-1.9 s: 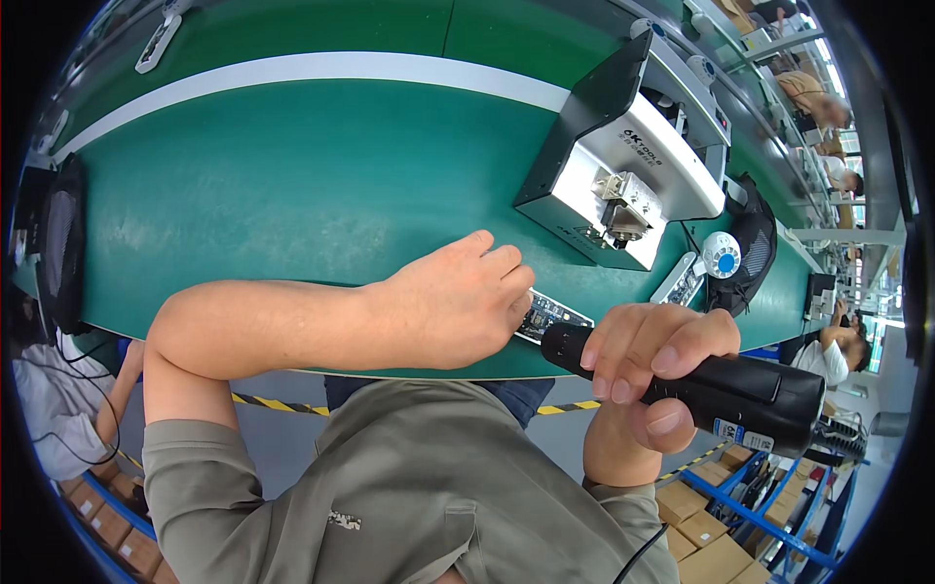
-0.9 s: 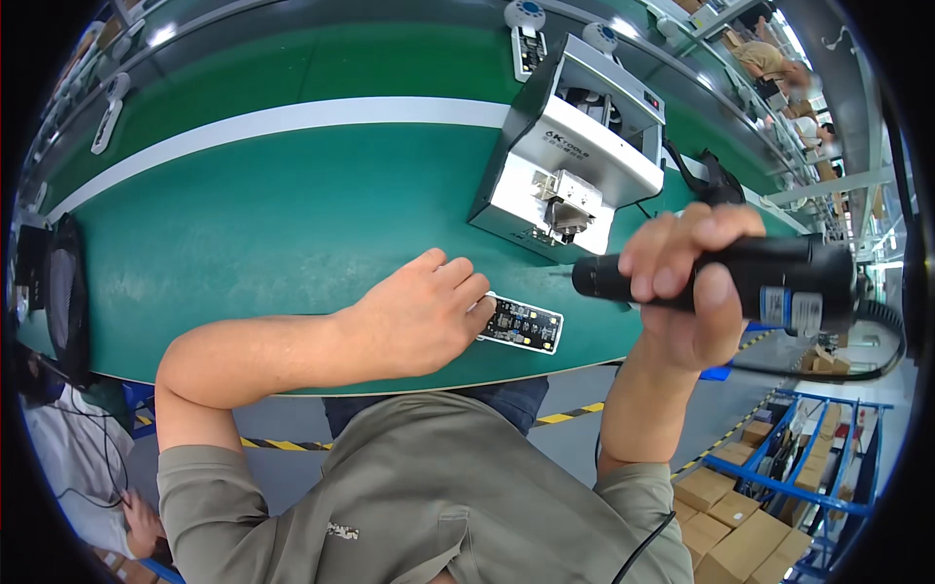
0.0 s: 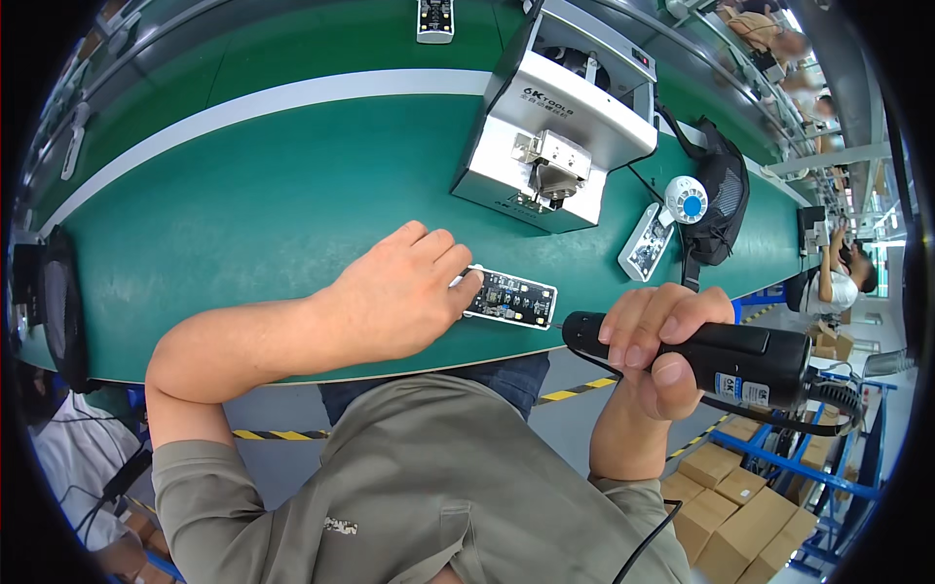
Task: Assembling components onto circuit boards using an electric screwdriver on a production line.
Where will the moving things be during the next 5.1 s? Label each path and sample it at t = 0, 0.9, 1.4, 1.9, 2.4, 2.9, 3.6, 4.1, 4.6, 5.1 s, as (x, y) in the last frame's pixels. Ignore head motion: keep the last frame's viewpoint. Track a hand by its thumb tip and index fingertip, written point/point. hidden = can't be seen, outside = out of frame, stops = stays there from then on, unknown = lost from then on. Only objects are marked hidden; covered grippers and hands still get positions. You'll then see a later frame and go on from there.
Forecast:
black electric screwdriver: (691, 355) (643, 268) (648, 281) (774, 264) (705, 241) (664, 255) (749, 232) (721, 252) (703, 287) (695, 280)
white handheld fan body with circuit board: (482, 292) (119, 98) (77, 126) stops
white handheld fan body with circuit board: (434, 15) (434, 15) (357, 34) (464, 277) (482, 279) (484, 285) (488, 281) (487, 284) stops
left hand: (446, 302)/(464, 273) (159, 97)/(165, 70) (319, 14)/(330, 1) (459, 295)/(462, 276) (452, 303)/(465, 268) stops
right hand: (655, 372)/(677, 332) (663, 256)/(654, 227) (652, 269)/(654, 232) (758, 257)/(769, 208) (681, 233)/(684, 172) (624, 265)/(639, 202) (765, 225)/(772, 166) (718, 250)/(714, 194) (693, 290)/(700, 245) (671, 283)/(688, 248)

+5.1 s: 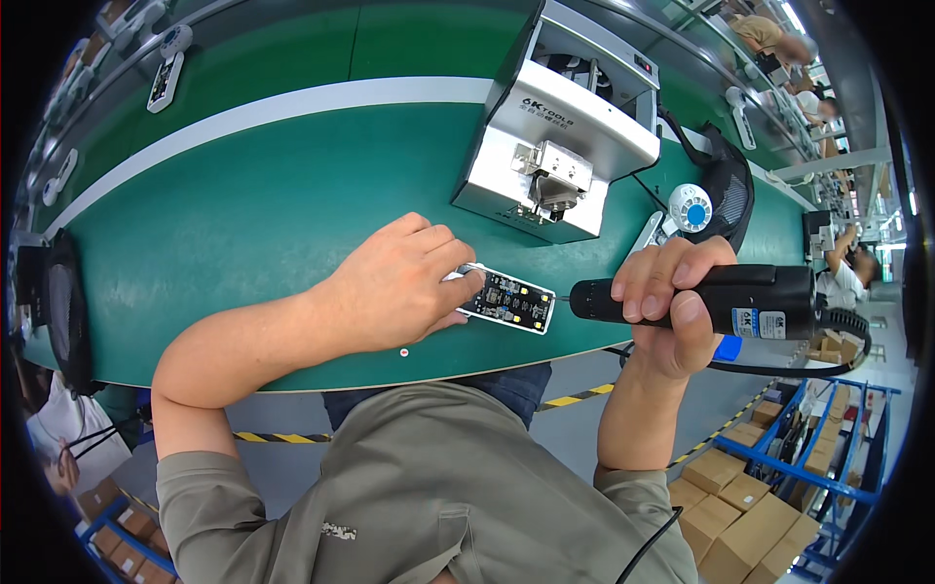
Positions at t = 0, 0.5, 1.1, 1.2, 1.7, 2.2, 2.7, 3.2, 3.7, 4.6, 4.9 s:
black electric screwdriver: (694, 301) (724, 255) (649, 329) (639, 332) (644, 326) (719, 236) (702, 341) (691, 344) (693, 293) (690, 280) (688, 275)
white handheld fan body with circuit board: (485, 293) (474, 303) (454, 297) (452, 298) (456, 295) (461, 300) (473, 291) (485, 287) (465, 268) outside outside
white handheld fan body with circuit board: (741, 118) (741, 118) (741, 118) (741, 118) (741, 118) (741, 118) (741, 118) (741, 118) (741, 118) (741, 118) outside
left hand: (452, 312)/(468, 279) (456, 309)/(469, 278) (459, 310)/(468, 280) (457, 311)/(469, 279) (458, 308)/(471, 275) (460, 308)/(470, 277) (452, 307)/(467, 276) (453, 310)/(468, 278) (386, 295)/(416, 243) (553, 26)/(571, 13) (552, 30)/(562, 23)
right hand: (669, 304)/(688, 267) (719, 237)/(721, 177) (625, 359)/(627, 287) (614, 364)/(619, 290) (629, 354)/(655, 276) (715, 216)/(711, 155) (696, 363)/(712, 299) (666, 371)/(690, 320) (680, 290)/(685, 255) (650, 301)/(661, 256) (659, 290)/(666, 248)

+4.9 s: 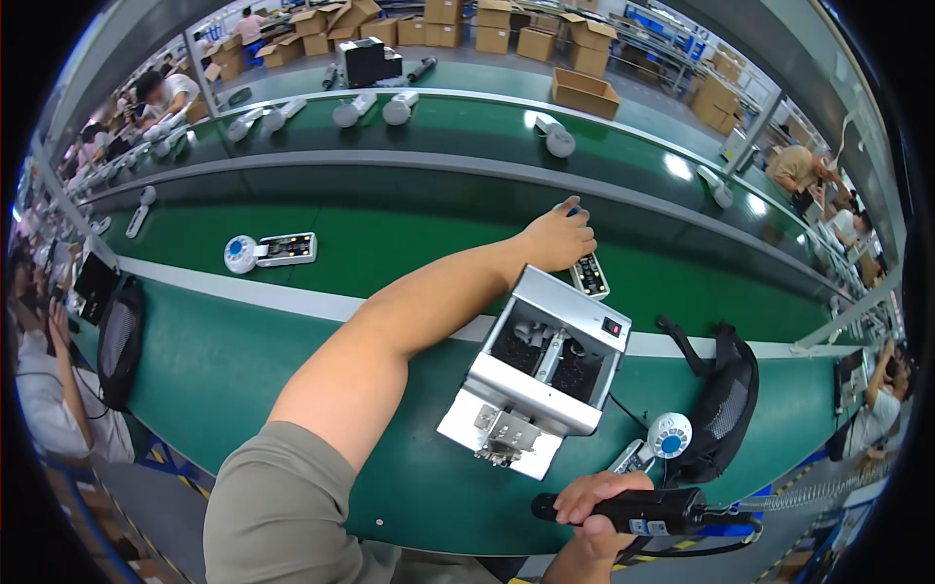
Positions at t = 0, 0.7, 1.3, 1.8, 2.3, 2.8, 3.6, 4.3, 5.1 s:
black electric screwdriver: (621, 511) (639, 568) (559, 528) (528, 518) (580, 542) (572, 520) (582, 526) (589, 530) (517, 551)
white handheld fan body with circuit board: (583, 258) (424, 509) (461, 493) stops
left hand: (578, 245)/(589, 237) (395, 505)/(420, 476) (436, 497)/(453, 478) (436, 499)/(453, 478) (435, 496)/(454, 477) (439, 493)/(454, 476) (434, 496)/(450, 479) (435, 494)/(450, 477) (444, 490)/(447, 478)
right hand: (585, 523)/(608, 487) (626, 582)/(656, 526) (543, 534)/(553, 482) (483, 516)/(510, 477) (570, 546)/(604, 501) (548, 526)/(571, 468) unknown

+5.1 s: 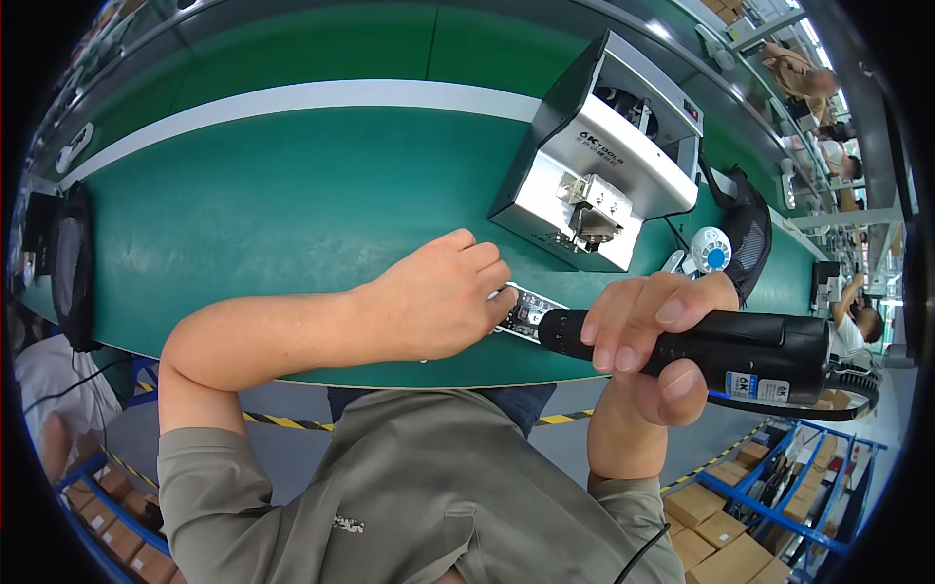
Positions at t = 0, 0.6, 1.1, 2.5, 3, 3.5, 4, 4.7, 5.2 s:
black electric screwdriver: (687, 347) (654, 359) (748, 300) (709, 382) (723, 370) (701, 397) (717, 328) (706, 242) (694, 230)
white handheld fan body with circuit board: (517, 310) (526, 308) (521, 309) (456, 302) (485, 302) (484, 299) (384, 221) (265, 30) (265, 30)
left hand: (490, 309)/(492, 293) (484, 317)/(498, 292) (482, 319)/(497, 291) (474, 324)/(499, 293) (473, 316)/(500, 291) (478, 319)/(502, 291) (371, 253)/(418, 208) (312, 81)/(294, 56) (373, 157)/(352, 120)
right hand: (678, 375)/(677, 314) (602, 398)/(626, 337) (737, 305)/(752, 233) (639, 393)/(668, 346) (694, 377)/(707, 332) (650, 404)/(671, 374) (688, 316)/(714, 279) (642, 243)/(649, 222) (625, 230)/(635, 215)

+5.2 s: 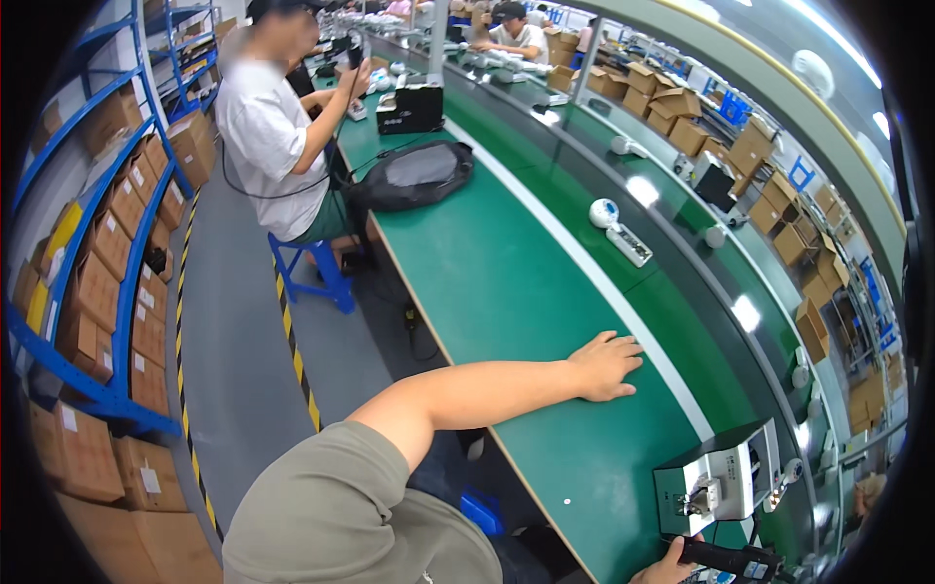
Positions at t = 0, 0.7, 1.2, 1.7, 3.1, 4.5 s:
black electric screwdriver: (723, 559) hidden hidden (718, 556) (745, 549) (744, 533)
white handheld fan body with circuit board: (783, 483) (783, 483) (783, 483) (783, 483) (783, 483) (646, 285)
left hand: (627, 390)/(636, 361) (639, 462)/(659, 428) (621, 462)/(647, 430) (624, 423)/(642, 401) (632, 435)/(653, 418) (659, 326)/(676, 298)
right hand: (688, 536)/(696, 535) (684, 570)/(698, 575) (670, 540)/(686, 541) (702, 548)/(725, 537) (775, 542)/(773, 525) (734, 521)/(747, 509)

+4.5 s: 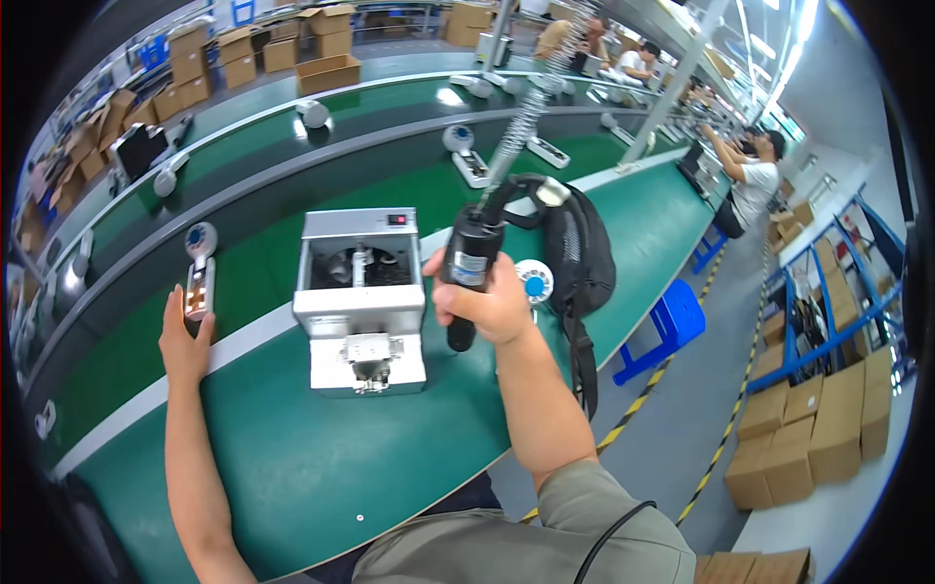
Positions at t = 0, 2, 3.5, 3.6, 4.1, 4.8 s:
black electric screwdriver: (469, 277) (494, 272) (427, 369) (442, 383) (427, 373) (455, 371)
white handheld fan body with circuit board: (199, 276) (288, 424) (357, 436) (357, 434) (360, 437) (366, 431)
left hand: (203, 319)/(180, 289) (286, 441)/(288, 420) (344, 456)/(339, 429) stops
right hand: (439, 299)/(432, 268) (473, 271)/(458, 250) (420, 368)/(390, 324) (449, 386)/(413, 344) (427, 374)/(395, 345) (457, 362)/(433, 312)

